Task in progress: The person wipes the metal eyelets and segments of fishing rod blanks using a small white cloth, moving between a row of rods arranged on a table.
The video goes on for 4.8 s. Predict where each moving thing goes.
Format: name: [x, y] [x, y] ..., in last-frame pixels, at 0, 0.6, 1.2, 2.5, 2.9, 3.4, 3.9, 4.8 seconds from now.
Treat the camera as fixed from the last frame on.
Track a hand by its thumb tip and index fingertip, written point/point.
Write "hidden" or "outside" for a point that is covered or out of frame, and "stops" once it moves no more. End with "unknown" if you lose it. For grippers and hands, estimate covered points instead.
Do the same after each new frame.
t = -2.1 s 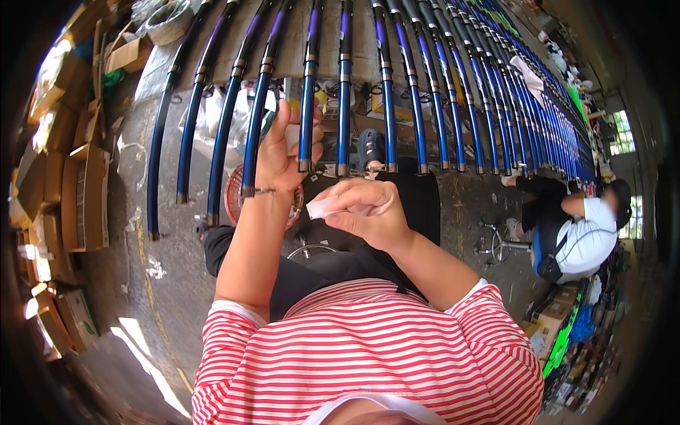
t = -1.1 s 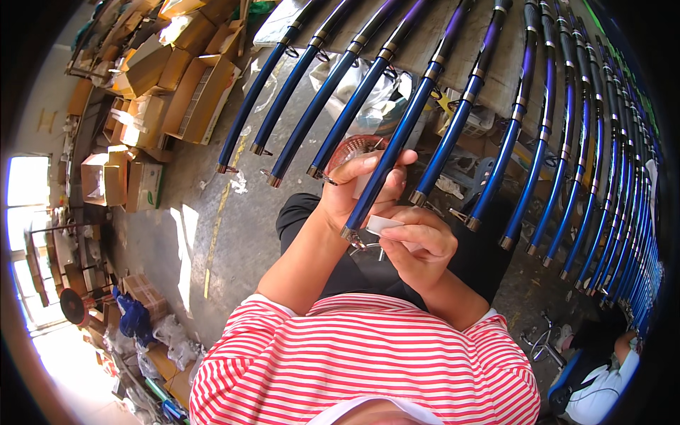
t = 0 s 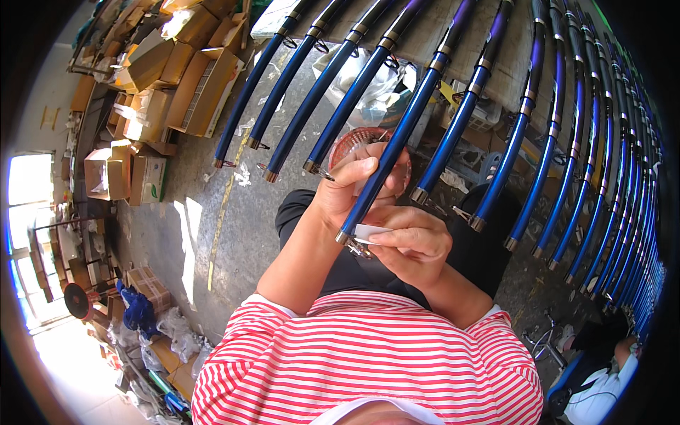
small folded white cloth: [370, 232] [369, 235] [369, 234] [359, 235] [417, 233] [439, 237] [404, 244] [402, 250]
small greyish-white wipe: hidden hidden [372, 165] [361, 173] [395, 158] [398, 160] [399, 167] [401, 180]
left hand: [368, 160]/[406, 156] [372, 168]/[401, 173] [377, 174]/[407, 162] [354, 183]/[397, 181] [386, 124]/[419, 131] [403, 157]/[444, 164] [398, 175]/[443, 170] [403, 187]/[433, 187]
right hand: [371, 243]/[372, 238] [372, 248]/[375, 238] [371, 247]/[373, 239] [364, 249]/[364, 239] [411, 246]/[417, 241] [429, 252]/[438, 244] [403, 257]/[408, 250] [402, 261]/[406, 257]

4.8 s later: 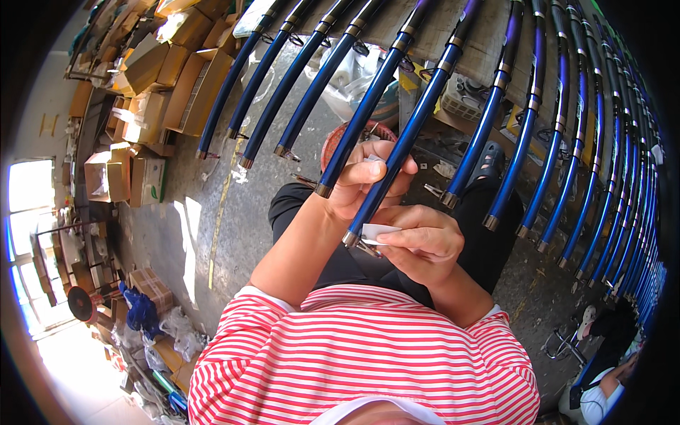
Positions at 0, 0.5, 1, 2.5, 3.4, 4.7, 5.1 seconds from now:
small folded white cloth: [377, 233] [377, 233] [395, 226] [423, 247] [424, 249] [472, 255] [496, 256]
small greyish-white wipe: [373, 161] [377, 161] hidden hidden [431, 170] [456, 163] hidden
left hand: [373, 167]/[408, 168] [384, 177]/[398, 166] [375, 136]/[411, 149] [423, 173]/[463, 169] [436, 181]/[451, 181] [450, 121]/[479, 150] [472, 169]/[503, 181]
right hand: [379, 244]/[380, 238] [377, 245]/[379, 239] [393, 241]/[396, 234] [423, 254]/[427, 249] [419, 260]/[427, 250] [466, 257]/[477, 256] [487, 257]/[502, 259]

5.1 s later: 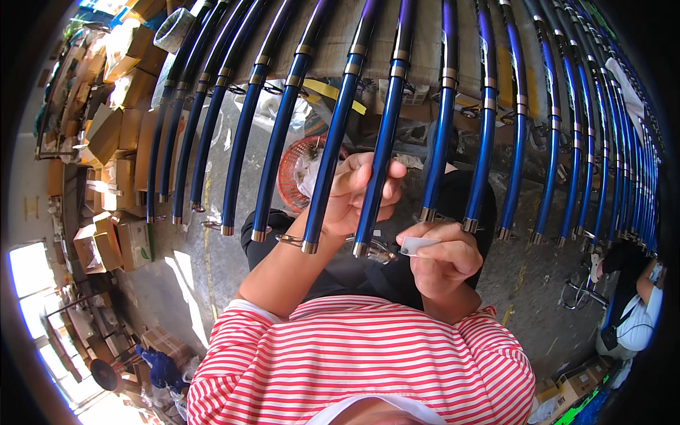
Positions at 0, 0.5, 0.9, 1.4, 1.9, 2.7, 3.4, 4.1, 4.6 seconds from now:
small folded white cloth: [416, 246] [375, 249] [372, 251] [373, 256] [375, 255] [410, 248] [298, 249] [359, 227] [411, 241]
left hand: [357, 168]/[400, 166] [351, 182]/[391, 173] [347, 184]/[383, 181] [351, 194]/[384, 190] [357, 199]/[376, 187] [360, 177]/[370, 216] [292, 218]/[304, 221] [346, 215]/[354, 228] [404, 242]/[404, 244]
right hand: [409, 250]/[421, 249] [376, 255]/[381, 250] [372, 260]/[376, 253] [375, 263]/[377, 258] [377, 263]/[378, 256] [421, 254]/[418, 251] [299, 258]/[290, 245] [354, 227]/[357, 223] [409, 239]/[410, 235]

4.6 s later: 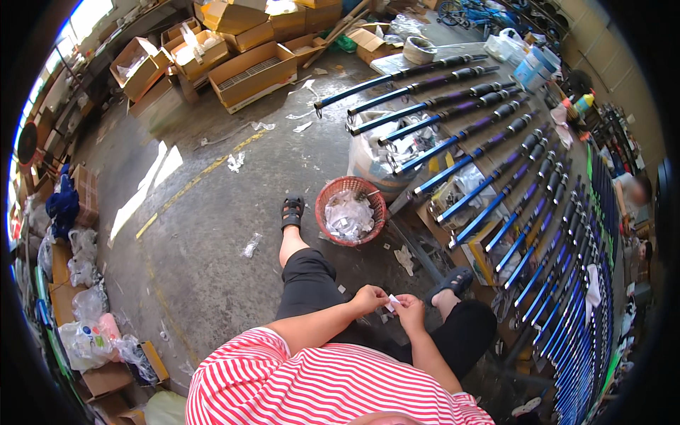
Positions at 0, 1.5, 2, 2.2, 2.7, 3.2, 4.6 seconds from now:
small folded white cloth: [392, 303] [396, 307] [400, 298] [417, 283] [476, 303] [467, 292] [450, 292]
blue telescopic fishing rod: [521, 207] [521, 207] [521, 207] [521, 207] [517, 213] [527, 216] [529, 220]
left hand: [388, 299]/[386, 302] [394, 305]/[391, 305] [395, 297]/[395, 294] [410, 281]/[410, 273] [486, 211]/[497, 222] [467, 242]/[484, 252] [465, 250]/[478, 258]
right hand: [392, 301]/[394, 299] [395, 307]/[395, 308] [401, 300]/[401, 303] [420, 290]/[422, 294] [470, 313]/[478, 311] [463, 301]/[471, 298] [448, 301]/[454, 300]

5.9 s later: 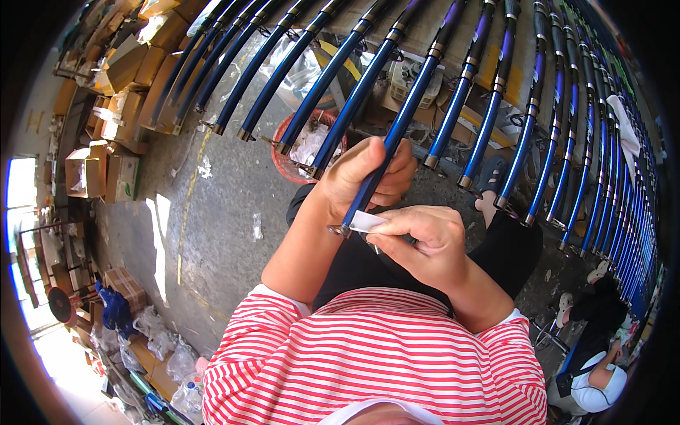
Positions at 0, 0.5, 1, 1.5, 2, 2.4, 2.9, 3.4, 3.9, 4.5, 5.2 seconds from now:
small folded white cloth: [367, 222] [445, 216] [440, 217] [415, 229] [414, 233] [415, 235] [415, 230] [487, 230] [448, 244] stops
small greyish-white wipe: hidden [407, 148] [400, 184] [398, 192] [407, 172] [411, 174] hidden hidden hidden [433, 211] [449, 184]
blue telescopic fishing rod: [469, 70] [469, 72] [481, 77] [484, 78] [484, 79] [487, 80] [488, 80] [470, 72] stops
blue telescopic fishing rod: [499, 87] [499, 87] [499, 87] [499, 87] [499, 87] [499, 87] [499, 87] [499, 90] [510, 96] stops
left hand: [366, 138]/[393, 171] [407, 110]/[435, 122] [408, 153]/[445, 158] [406, 172]/[441, 173] [412, 179]/[438, 180] [418, 186]/[435, 181] [424, 177]/[429, 167] [463, 119]/[486, 133] [442, 183]/[476, 178] [443, 185]/[473, 182] [454, 194]/[469, 192]
right hand: [375, 237]/[381, 231] [441, 231]/[446, 227] [438, 233]/[445, 229] [418, 245]/[424, 240] [418, 246]/[423, 242] [419, 249]/[425, 244] [419, 247]/[428, 240] [480, 243]/[486, 241] [450, 254]/[458, 254] [444, 257]/[455, 257] [446, 259]/[455, 257]

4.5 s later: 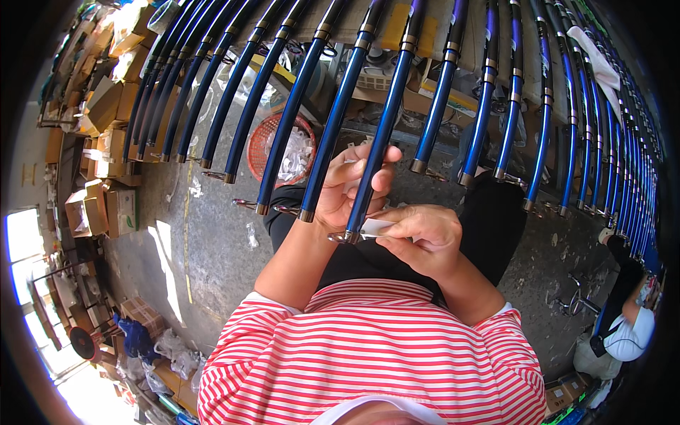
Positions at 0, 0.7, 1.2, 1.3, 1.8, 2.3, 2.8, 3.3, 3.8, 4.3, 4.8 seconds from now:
small folded white cloth: [376, 227] [374, 228] [370, 224] [374, 221] [413, 218] [421, 213] [389, 262] [315, 222] [304, 230] [298, 237] [293, 244]
small greyish-white wipe: [352, 191] [357, 160] hidden hidden hidden hidden hidden [284, 166] [293, 179] [285, 189] [275, 172]
blue telescopic fishing rod: [321, 36] [321, 36] [321, 36] [321, 36] [321, 36] [321, 36] [321, 36] [315, 34] [320, 35] [312, 39] [301, 41]
left hand: [357, 163]/[395, 152] [359, 170]/[390, 164] [360, 159]/[379, 165] [356, 126]/[377, 163] [398, 193]/[397, 190] [412, 222]/[413, 211] [336, 167]/[347, 166] [281, 131]/[316, 121] [285, 151]/[325, 139] [282, 162]/[315, 155] [277, 178]/[301, 165]
right hand: [378, 238]/[390, 236] [379, 239]/[388, 236] [378, 237]/[385, 230] [381, 235]/[389, 225] [408, 228]/[421, 222] [419, 222]/[431, 217] [388, 265]/[398, 262] [312, 236]/[315, 228] [301, 239]/[308, 233] [297, 245]/[303, 240] [293, 252]/[298, 246]

